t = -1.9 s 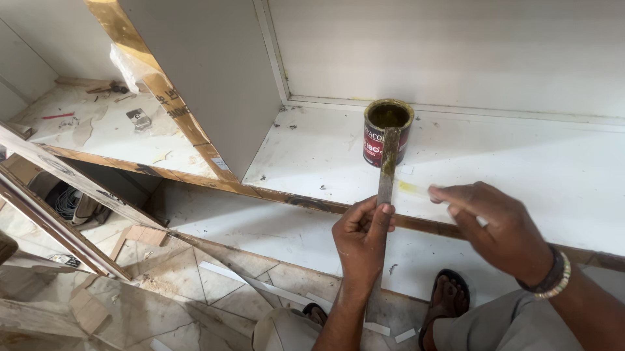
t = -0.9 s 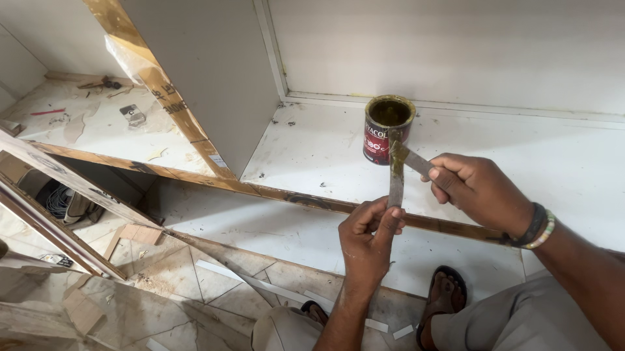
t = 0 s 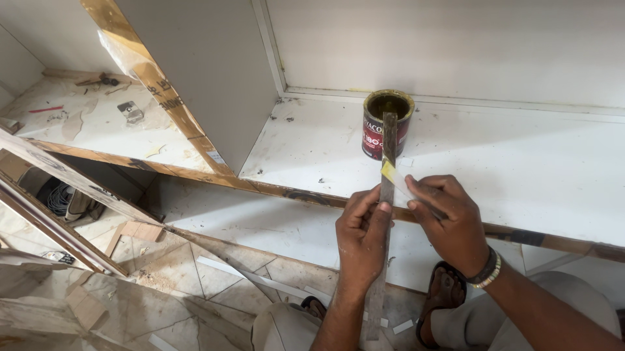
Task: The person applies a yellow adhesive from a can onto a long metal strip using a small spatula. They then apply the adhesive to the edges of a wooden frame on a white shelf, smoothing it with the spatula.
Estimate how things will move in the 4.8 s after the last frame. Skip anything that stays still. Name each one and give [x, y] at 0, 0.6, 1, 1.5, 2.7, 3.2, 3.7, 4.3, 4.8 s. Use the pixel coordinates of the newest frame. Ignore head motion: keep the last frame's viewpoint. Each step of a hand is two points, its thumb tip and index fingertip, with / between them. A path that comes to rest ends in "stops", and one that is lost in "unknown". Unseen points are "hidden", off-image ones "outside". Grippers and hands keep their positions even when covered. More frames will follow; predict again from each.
long grey-brown strip: [385, 213] [384, 207] [386, 211] [392, 201] [387, 187] [394, 200] [390, 188] [398, 187] [430, 199]
small flat spatula: [403, 185] [415, 153] [409, 174] [405, 181] [402, 191] [411, 170] [414, 194] [412, 203] [481, 216]
left hand: [386, 206]/[386, 186] [386, 204]/[387, 192] [388, 204]/[390, 192] [396, 212]/[390, 188] [390, 212]/[384, 188] [394, 219]/[392, 199] [392, 209]/[389, 187] [397, 211]/[395, 198] [432, 222]/[427, 211]
right hand: [409, 205]/[408, 179] [435, 168]/[426, 157] [427, 188]/[418, 175] [421, 198]/[412, 178] [418, 206]/[408, 186] [436, 180]/[426, 169] [430, 208]/[425, 193] [427, 226]/[425, 207] [442, 237]/[457, 220]

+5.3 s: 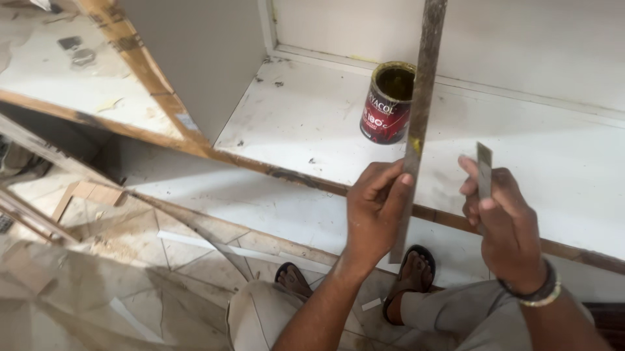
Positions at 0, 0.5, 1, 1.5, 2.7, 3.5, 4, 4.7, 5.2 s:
long grey-brown strip: [419, 122] [401, 159] [406, 164] [404, 153] [357, 124] [364, 143] [366, 139] [375, 136] [388, 135]
small flat spatula: [484, 173] [417, 143] [419, 165] [428, 148] hidden [418, 84] [463, 74] [424, 136] [401, 136]
left hand: [408, 179]/[412, 163] [396, 179]/[402, 161] [406, 198]/[405, 163] [400, 193]/[400, 174] [360, 159]/[359, 143] [368, 163]/[367, 148] [364, 162]/[366, 147] [378, 166]/[376, 152] [388, 172]/[386, 156]
right hand: [485, 195]/[467, 165] [438, 161]/[432, 147] [434, 192]/[430, 170] [454, 167]/[448, 151] [398, 92]/[396, 92] [430, 67]/[431, 69] [497, 91]/[486, 81] [444, 159]/[429, 150] [410, 169]/[414, 132]

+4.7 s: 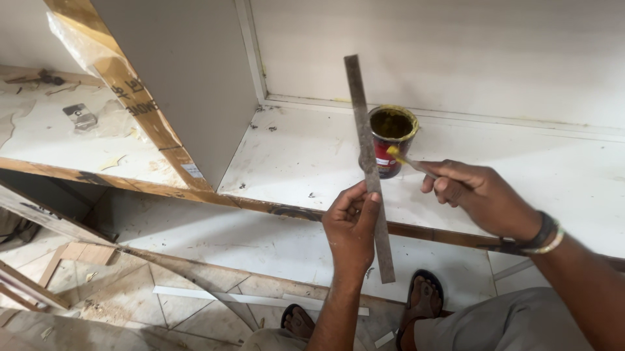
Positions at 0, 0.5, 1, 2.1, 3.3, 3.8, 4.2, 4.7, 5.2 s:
long grey-brown strip: [370, 170] [383, 167] [389, 163] [394, 149] [398, 148] [410, 159] [398, 165] [411, 209] [415, 222]
small flat spatula: [414, 165] [395, 168] [414, 183] [440, 190] [419, 200] [427, 170] [403, 176] [402, 195] [401, 212]
left hand: [377, 197]/[373, 184] [387, 202]/[384, 187] [392, 213]/[385, 184] [395, 209]/[390, 195] [401, 215]/[396, 193] [412, 224]/[410, 204] [417, 230]/[411, 197] [426, 227]/[414, 216] [432, 239]/[418, 227]
right hand: [436, 185]/[421, 177] [408, 197]/[406, 164] [437, 212]/[427, 178] [461, 202]/[457, 221] [435, 221]/[429, 192] [452, 183]/[450, 180] [425, 199]/[418, 176] [418, 214]/[427, 191] [424, 225]/[431, 211]

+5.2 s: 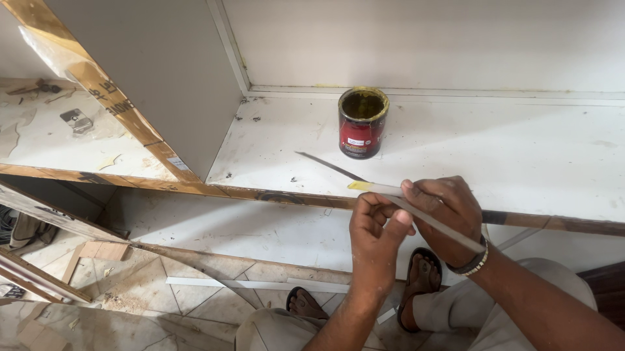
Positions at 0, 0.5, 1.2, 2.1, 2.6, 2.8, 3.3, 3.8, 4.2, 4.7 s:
long grey-brown strip: [391, 197] [385, 145] [406, 124] [411, 118] [403, 129] [396, 119] [419, 131] [418, 205] [460, 223] [491, 277]
small flat spatula: [377, 188] [390, 176] [427, 192] [425, 166] [418, 169] [419, 186] [442, 184] [449, 267] [470, 300] [523, 321]
left hand: [406, 211]/[395, 202] [398, 207]/[395, 191] [413, 215]/[405, 185] [412, 208]/[408, 191] [416, 220]/[408, 182] [411, 216]/[400, 185] [426, 238]/[419, 218] [438, 289]/[428, 267] [446, 334]/[442, 329] outside
right hand: [401, 199]/[403, 185] [409, 196]/[410, 171] [442, 217]/[441, 188] [448, 178]/[450, 179] [432, 189]/[427, 164] [432, 209]/[429, 182] [468, 204]/[454, 190] [457, 285]/[456, 264] [452, 323]/[452, 314] [494, 345]/[495, 334]

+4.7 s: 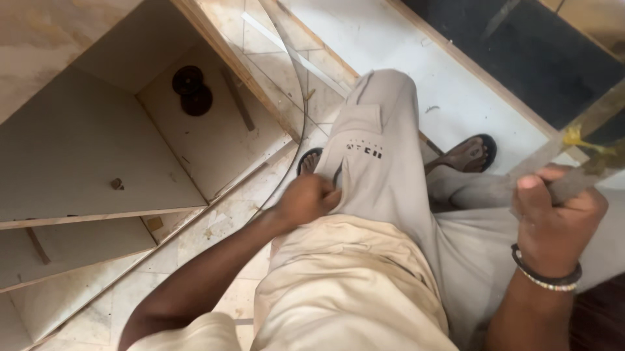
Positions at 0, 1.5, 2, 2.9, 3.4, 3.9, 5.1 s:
long grey-brown strip: [601, 112] hidden hidden [527, 153] [584, 90] [546, 91] [423, 91]
small flat spatula: [584, 175] hidden hidden [549, 186] [548, 180] [519, 183] [441, 176]
blue smartphone: hidden [297, 201] [219, 187] [313, 213] [318, 203] hidden hidden
left hand: [333, 195]/[327, 200] [285, 216]/[283, 193] [203, 199]/[240, 179] [303, 240]/[312, 190] [312, 236]/[331, 179] [333, 205]/[361, 181] [426, 134]/[441, 129]

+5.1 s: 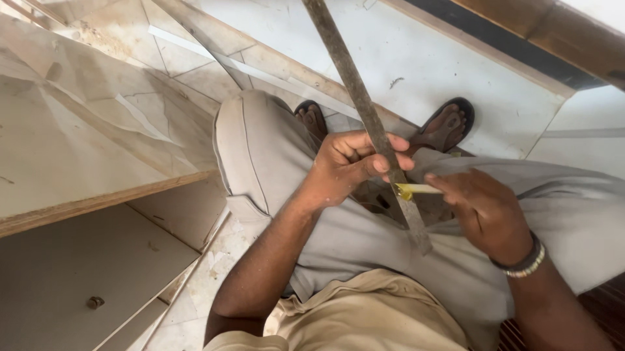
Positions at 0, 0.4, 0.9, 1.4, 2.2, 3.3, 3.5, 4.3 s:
long grey-brown strip: [364, 107] [371, 114] [359, 121] [358, 110] [358, 124] [345, 123] stops
small flat spatula: [423, 189] [421, 196] [431, 214] [420, 197] [435, 216] [421, 216] [439, 222] [423, 238]
left hand: [388, 160]/[402, 144] [389, 158]/[403, 145] [367, 139]/[384, 128] [381, 151]/[392, 137] [369, 145]/[381, 134] [336, 123]/[354, 113] [341, 124]/[358, 114] [334, 121]/[350, 110]
right hand: [449, 194]/[432, 174] [451, 202]/[434, 188] [448, 222]/[442, 203] [441, 202]/[429, 190] [454, 217]/[445, 206] [439, 225]/[434, 207] [454, 222]/[450, 206] [448, 233]/[439, 230]

